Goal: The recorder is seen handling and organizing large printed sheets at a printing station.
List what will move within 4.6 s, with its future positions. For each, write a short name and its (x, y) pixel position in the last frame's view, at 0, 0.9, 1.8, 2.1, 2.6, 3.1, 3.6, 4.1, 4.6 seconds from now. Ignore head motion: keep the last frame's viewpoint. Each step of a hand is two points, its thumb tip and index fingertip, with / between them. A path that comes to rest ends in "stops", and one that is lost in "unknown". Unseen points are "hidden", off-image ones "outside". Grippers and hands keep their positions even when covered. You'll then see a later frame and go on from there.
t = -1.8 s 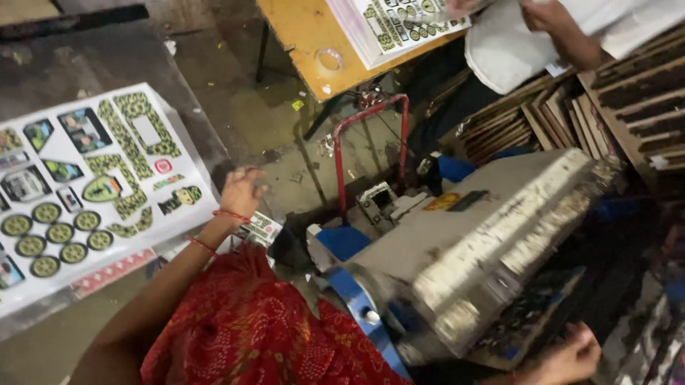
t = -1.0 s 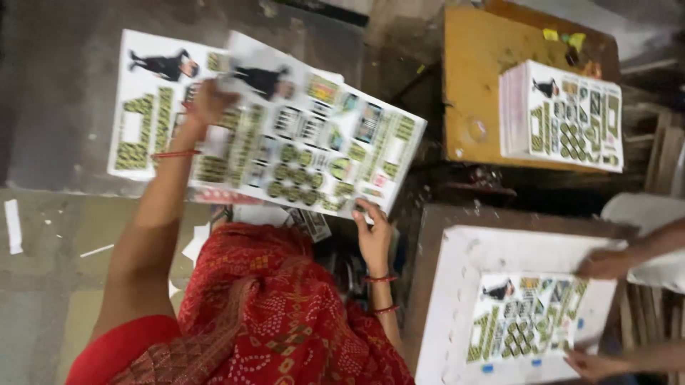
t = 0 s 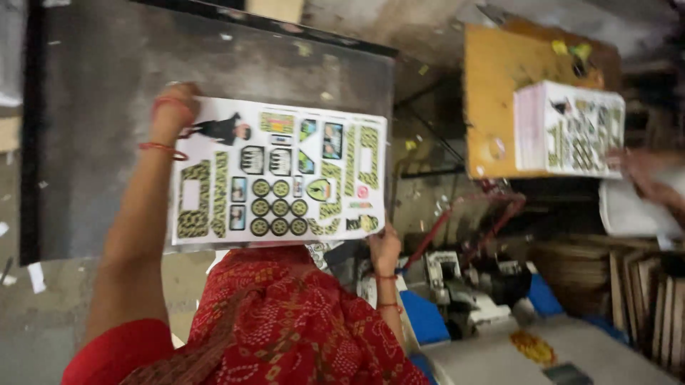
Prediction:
camouflage sticker sheet: (278, 173) (287, 189) hidden hidden hidden hidden hidden hidden hidden
camouflage sticker sheet: hidden outside (270, 176) (270, 173) (267, 173) (267, 173) (267, 173) hidden hidden
camouflage sticker sheet: (584, 130) hidden hidden hidden hidden hidden (544, 316) (300, 192) (282, 185)
left hand: (193, 101)/(197, 92) (444, 278)/(449, 269) (179, 147)/(160, 131) (189, 108)/(189, 96) (241, 111)/(235, 95) (395, 213)/(396, 202) (447, 279)/(448, 269) (208, 142)/(199, 147) (200, 116)/(203, 106)
right hand: (368, 233)/(380, 214) (557, 370)/(556, 379) (329, 241)/(348, 208) (346, 233)/(373, 203) (367, 255)/(386, 243) outside (470, 296)/(483, 290) (362, 243)/(370, 225) (357, 244)/(389, 213)

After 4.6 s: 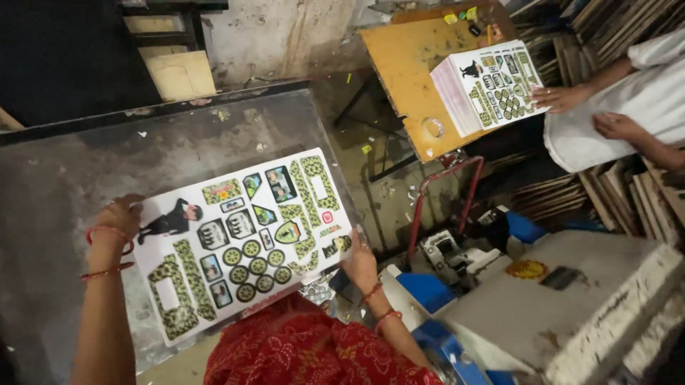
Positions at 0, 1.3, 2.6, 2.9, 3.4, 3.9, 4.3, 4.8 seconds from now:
camouflage sticker sheet: (241, 241) (229, 253) hidden hidden hidden hidden hidden hidden
camouflage sticker sheet: hidden (571, 291) (226, 222) (216, 240) (216, 240) (216, 240) hidden hidden
camouflage sticker sheet: (499, 83) (499, 83) hidden hidden hidden (495, 264) (275, 244) (225, 244)
left hand: (140, 207)/(140, 196) (411, 279)/(411, 264) (119, 196)/(117, 192) (164, 199)/(149, 185) (385, 237)/(385, 222) (428, 280)/(426, 266) (185, 225)/(172, 225) (121, 208)/(118, 197)
right hand: (337, 264)/(353, 224) (529, 277)/(536, 290) (312, 258)/(329, 227) (350, 275)/(361, 258) (552, 342)/(550, 342) (442, 277)/(451, 267) (355, 274)/(355, 258) (328, 276)/(344, 229)

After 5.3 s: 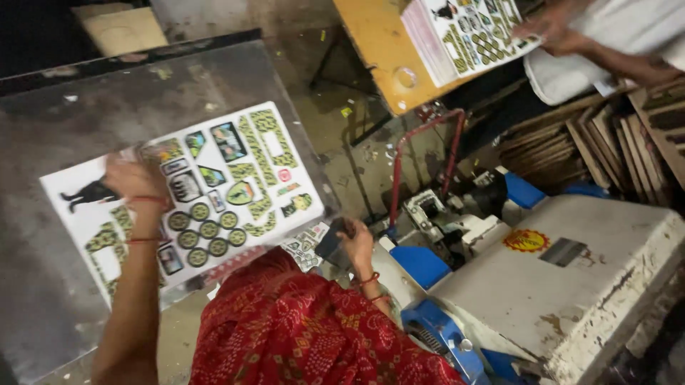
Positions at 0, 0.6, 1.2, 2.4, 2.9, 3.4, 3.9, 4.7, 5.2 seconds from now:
camouflage sticker sheet: hidden hidden (416, 194) (170, 201) (170, 201) (170, 201) hidden hidden hidden
camouflage sticker sheet: (479, 27) (479, 27) (479, 27) hidden hidden (542, 240) (207, 198) (156, 210) (158, 209)
left hand: (158, 162)/(135, 156) (359, 207)/(358, 192) (336, 188)/(336, 187) (136, 148)/(114, 137) (337, 185)/(336, 169) (405, 236)/(405, 222) (121, 188)/(98, 183) (36, 176)/(32, 172) (298, 199)/(297, 181)

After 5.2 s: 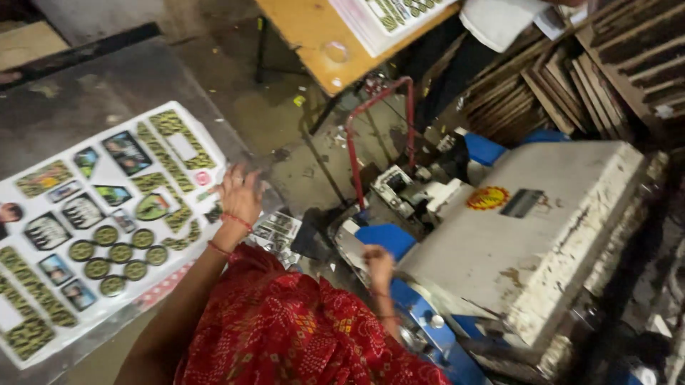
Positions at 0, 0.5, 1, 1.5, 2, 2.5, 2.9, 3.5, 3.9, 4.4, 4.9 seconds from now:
camouflage sticker sheet: outside outside (302, 168) (92, 220) (104, 213) (85, 223) (85, 223) (85, 223) hidden hidden hidden
camouflage sticker sheet: (407, 11) (407, 11) (407, 11) (407, 11) hidden hidden hidden (266, 166) (114, 234) (116, 227) (68, 229)
left hand: (257, 189)/(253, 171) (332, 205)/(332, 191) (215, 183)/(216, 168) outside outside (259, 182)/(255, 164) (333, 211)/(332, 199) (182, 189)/(178, 175) outside outside (239, 184)/(234, 166)
right hand: (372, 249)/(369, 250) (530, 250)/(538, 242) (297, 212)/(299, 194) (210, 225)/(213, 182) (235, 218)/(247, 180) (409, 249)/(404, 247) (551, 247)/(552, 249) (278, 220)/(279, 203) (197, 240)/(196, 207) (227, 227)/(236, 186) (353, 253)/(352, 248)

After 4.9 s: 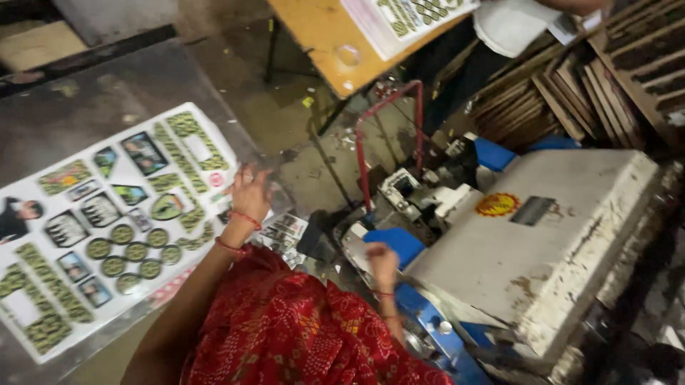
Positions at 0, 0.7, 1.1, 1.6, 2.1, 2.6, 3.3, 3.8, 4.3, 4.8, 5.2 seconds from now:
camouflage sticker sheet: hidden (515, 205) (252, 205) (29, 247) (44, 243) (115, 245) (115, 245) hidden hidden hidden hidden
camouflage sticker sheet: (417, 13) (417, 13) (417, 13) hidden hidden hidden (386, 186) (109, 228) (135, 225) (96, 228) (96, 228)
left hand: (270, 187)/(266, 169) (373, 226)/(373, 206) (161, 209)/(157, 201) outside (26, 197)/(2, 188) (282, 193)/(277, 173) (336, 210)/(331, 204) outside outside (224, 189)/(219, 175) (308, 192)/(305, 175)
right hand: (375, 252)/(374, 247) (450, 210)/(456, 211) (301, 225)/(300, 210) (236, 238)/(237, 187) (254, 237)/(262, 208) (499, 273)/(489, 271) (345, 228)/(350, 208) (193, 234)/(194, 208) (240, 231)/(252, 190) (319, 247)/(317, 244) (607, 334)/(595, 324)

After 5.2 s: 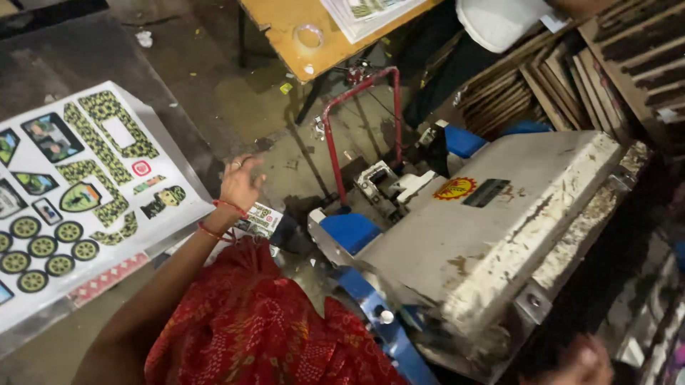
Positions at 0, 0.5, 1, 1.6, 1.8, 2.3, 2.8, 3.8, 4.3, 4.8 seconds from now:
camouflage sticker sheet: hidden (421, 176) (41, 206) (60, 213) (50, 207) (50, 207) (50, 207) hidden hidden hidden
camouflage sticker sheet: outside outside outside hidden hidden hidden (494, 212) outside (26, 221) (23, 220)
left hand: (265, 178)/(262, 160) (328, 194)/(322, 176) outside outside outside (256, 178)/(253, 158) (310, 224)/(313, 207) outside outside (228, 177)/(225, 158)
right hand: (561, 335)/(551, 324) (372, 199)/(378, 187) (166, 225)/(163, 202) (183, 220)/(201, 181) (211, 220)/(224, 190) (442, 276)/(434, 273) (455, 224)/(447, 233) (162, 231)/(162, 175) (200, 223)/(209, 189) (395, 258)/(392, 252)

